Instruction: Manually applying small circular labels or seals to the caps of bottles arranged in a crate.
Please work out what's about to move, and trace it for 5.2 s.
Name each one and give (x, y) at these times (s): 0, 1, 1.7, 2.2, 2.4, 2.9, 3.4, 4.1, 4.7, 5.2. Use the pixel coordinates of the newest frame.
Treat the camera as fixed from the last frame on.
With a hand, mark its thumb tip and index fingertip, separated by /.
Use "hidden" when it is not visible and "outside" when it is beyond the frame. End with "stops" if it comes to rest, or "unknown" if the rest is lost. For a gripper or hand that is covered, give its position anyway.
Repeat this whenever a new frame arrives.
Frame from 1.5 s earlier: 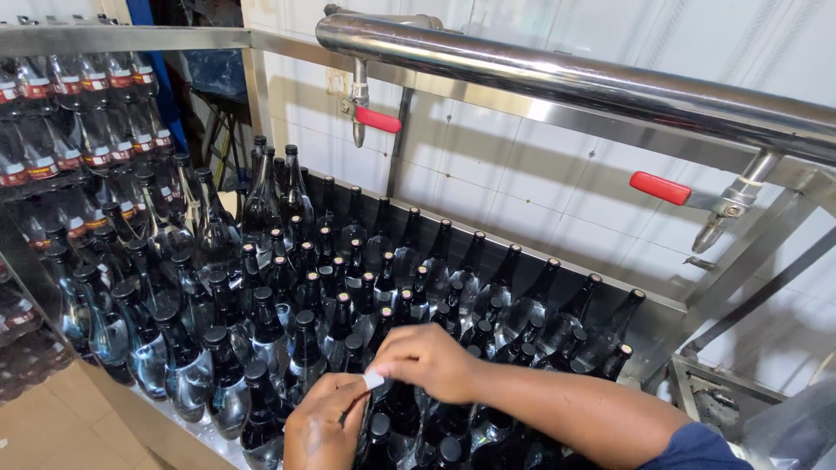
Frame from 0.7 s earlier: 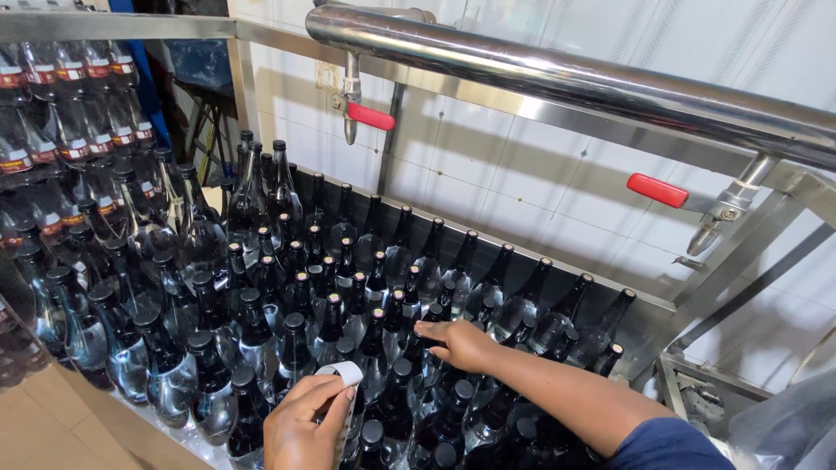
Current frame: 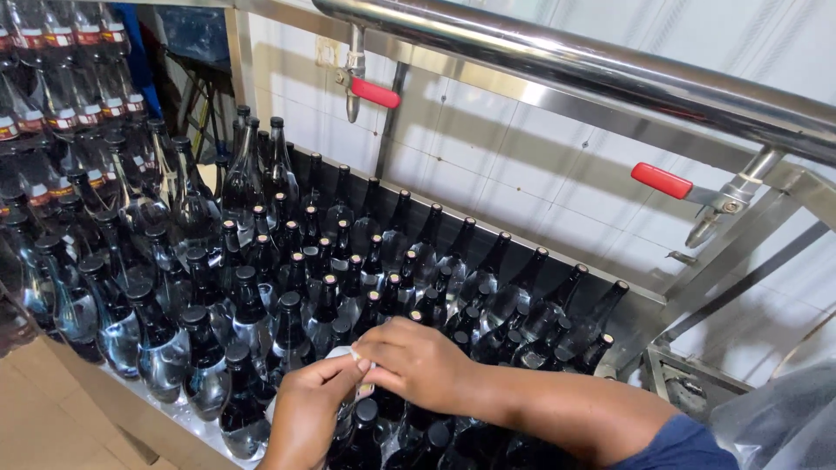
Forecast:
white sticker backing strip: (355, 366) (360, 352) (361, 350) (361, 393) (363, 398) (360, 351) (362, 351) (368, 373) outside (314, 408)
left hand: (366, 367)/(373, 366) (361, 375)/(366, 361) (357, 369)/(359, 355) (363, 371)/(369, 365) (361, 373)/(367, 363) (358, 374)/(362, 364) (360, 379)/(357, 352) (359, 403)/(366, 396) outside (304, 439)/(308, 414)
right hand: (362, 378)/(355, 352) (452, 311)/(434, 284) (441, 312)/(430, 286) (368, 373)/(360, 353) (380, 342)/(367, 346) (458, 271)/(444, 256) (478, 296)/(443, 265) (388, 397)/(393, 364) outside (423, 423)/(411, 427)

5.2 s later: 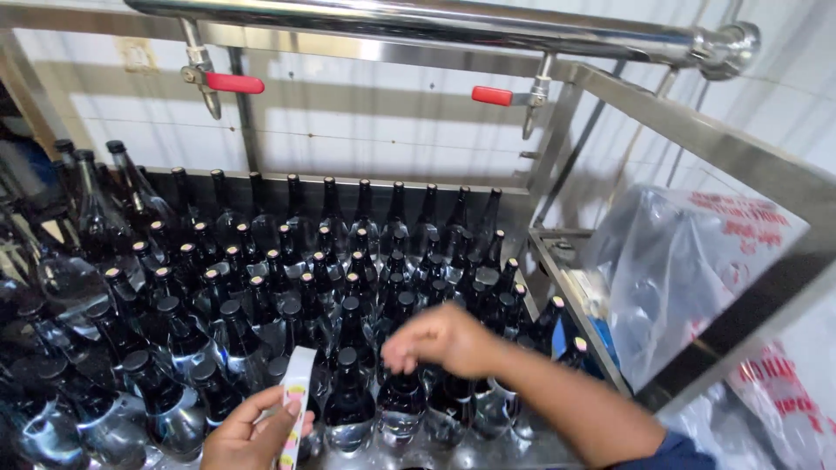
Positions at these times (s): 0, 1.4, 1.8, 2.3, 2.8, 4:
white sticker backing strip: (298, 383) (359, 312) (364, 326) (337, 315) (358, 322) (334, 327)
left hand: (301, 408)/(294, 391) (363, 341)/(355, 333) (368, 340)/(368, 328) (355, 332)/(348, 324) (368, 335)/(350, 323) (366, 338)/(368, 329)
right hand: (393, 341)/(385, 350) (397, 320)/(380, 301) (380, 301)/(373, 309) (408, 263)/(390, 243) (416, 273)/(386, 255) (378, 243)/(376, 251)

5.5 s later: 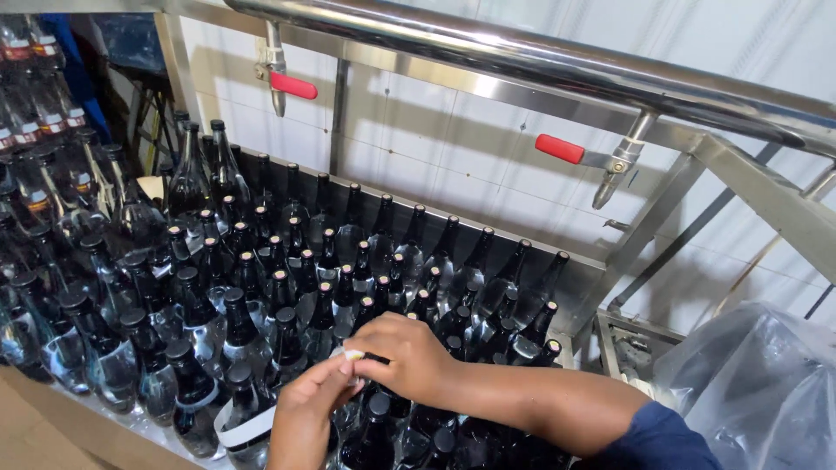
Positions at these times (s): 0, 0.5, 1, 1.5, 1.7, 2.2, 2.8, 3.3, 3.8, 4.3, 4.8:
white sticker backing strip: (268, 415) (307, 372) (346, 356) (348, 357) (340, 363) (249, 423) (258, 429) (288, 415) outside (480, 452) (483, 453)
small round sticker: (353, 354) (396, 307) (472, 279) (475, 286) stops
small round sticker: hidden hidden hidden hidden hidden (340, 445) outside (473, 352) (522, 293) (506, 287) (506, 293)
left hand: (347, 366)/(361, 354) (351, 381)/(355, 369) (343, 372)/(353, 360) (346, 371)/(356, 357) (339, 376)/(354, 366) (345, 452)/(357, 443) outside outside outside (499, 425)/(502, 416) (500, 424)/(495, 405)
right hand: (348, 370)/(343, 346) (399, 299)/(394, 305) (484, 292)/(467, 279) (495, 307)/(471, 281) (506, 313)/(490, 296) outside/(333, 429) outside outside (526, 319)/(516, 287) (515, 312)/(501, 283) (510, 304)/(504, 283)

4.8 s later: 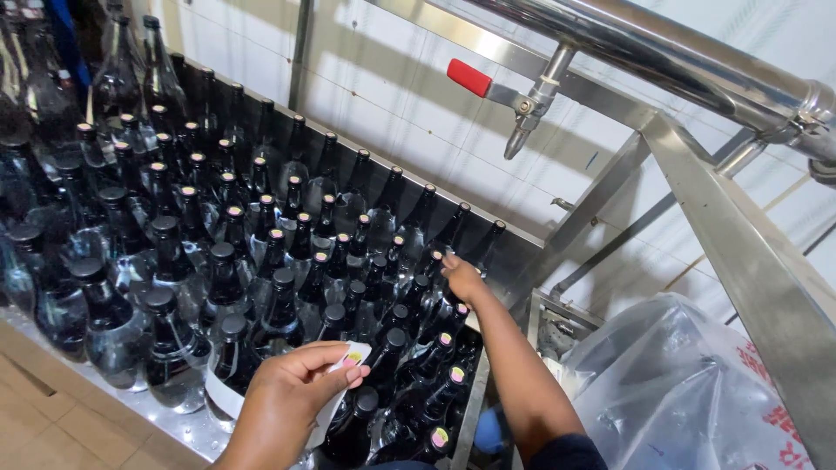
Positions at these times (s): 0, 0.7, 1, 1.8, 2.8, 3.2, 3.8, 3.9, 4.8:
white sticker backing strip: (334, 394) (344, 361) (353, 366) (355, 348) (327, 332) (137, 290) (58, 363) (30, 381) outside
small round sticker: (353, 358) (355, 362) (357, 364) (425, 282) (421, 279) hidden hidden hidden hidden
left hand: (359, 369)/(364, 351) (353, 373)/(360, 363) (337, 375)/(359, 368) (356, 376)/(361, 364) (346, 367)/(342, 316) (180, 343)/(135, 270) outside/(50, 318) (18, 408)/(90, 331) outside
right hand: (441, 267)/(442, 246) (357, 359)/(358, 354) (354, 374)/(357, 363) (425, 277)/(424, 282) (423, 270)/(422, 274) (563, 373)/(552, 348) (23, 440)/(44, 423) outside outside

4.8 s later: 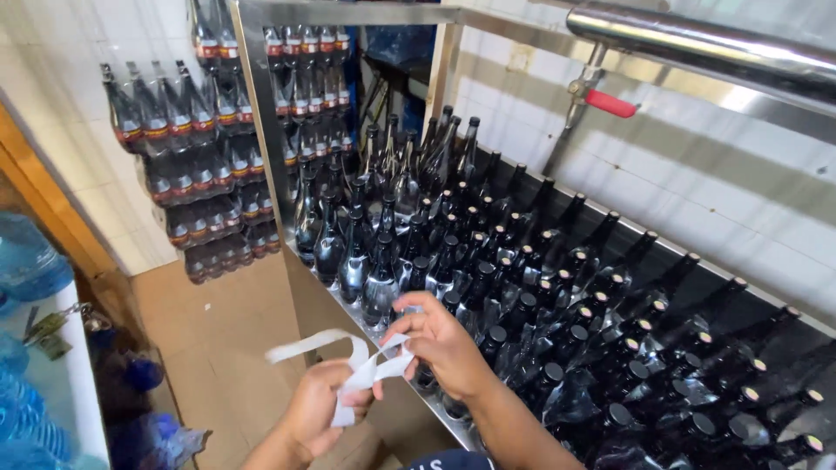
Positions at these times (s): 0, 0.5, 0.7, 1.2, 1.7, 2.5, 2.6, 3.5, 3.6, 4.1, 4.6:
white sticker backing strip: (358, 368) (382, 387) (368, 353) (312, 334) (337, 333) (341, 362) (350, 361) (236, 427) (228, 431) (166, 467) (166, 467)
left hand: (365, 380)/(379, 395) (395, 341)/(371, 382) (354, 296)/(370, 324) (282, 272)/(293, 271) (302, 277)/(336, 278) (317, 303)/(322, 310) (318, 313)/(331, 296) (334, 386)/(330, 399) (346, 402)/(314, 425) outside (249, 436)/(243, 426)
right hand: (402, 344)/(392, 319) (387, 348)/(373, 318) (370, 316)/(368, 314) (297, 324)/(302, 290) (315, 314)/(319, 314) (310, 325)/(319, 317) (320, 328)/(331, 313) (315, 347)/(314, 343) (316, 347)/(314, 344) (320, 353)/(317, 350) (284, 349)/(285, 347)

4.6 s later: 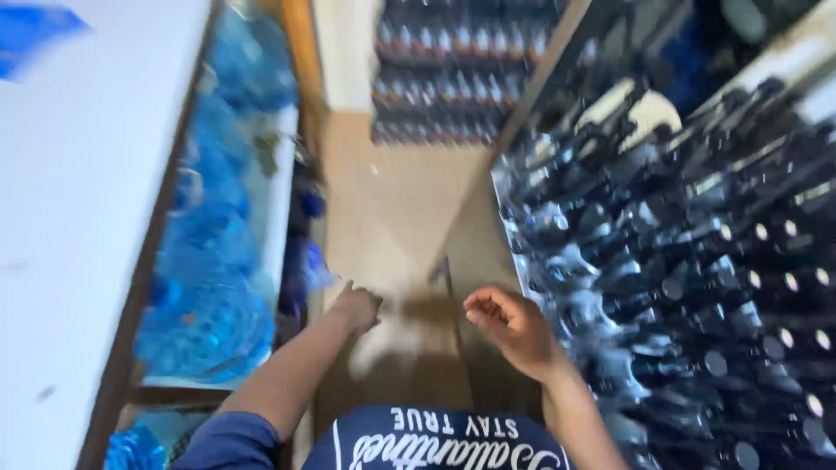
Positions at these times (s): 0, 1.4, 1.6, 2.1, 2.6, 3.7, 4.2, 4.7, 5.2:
white strip of colorful round stickers: hidden hidden outside (616, 316) (773, 460) outside outside outside outside
small round sticker: hidden hidden hidden hidden (787, 465) outside outside outside outside
right hand: (470, 312)/(469, 307) (511, 317)/(506, 311) (517, 318)/(523, 291) (572, 383)/(557, 389) outside outside outside outside outside

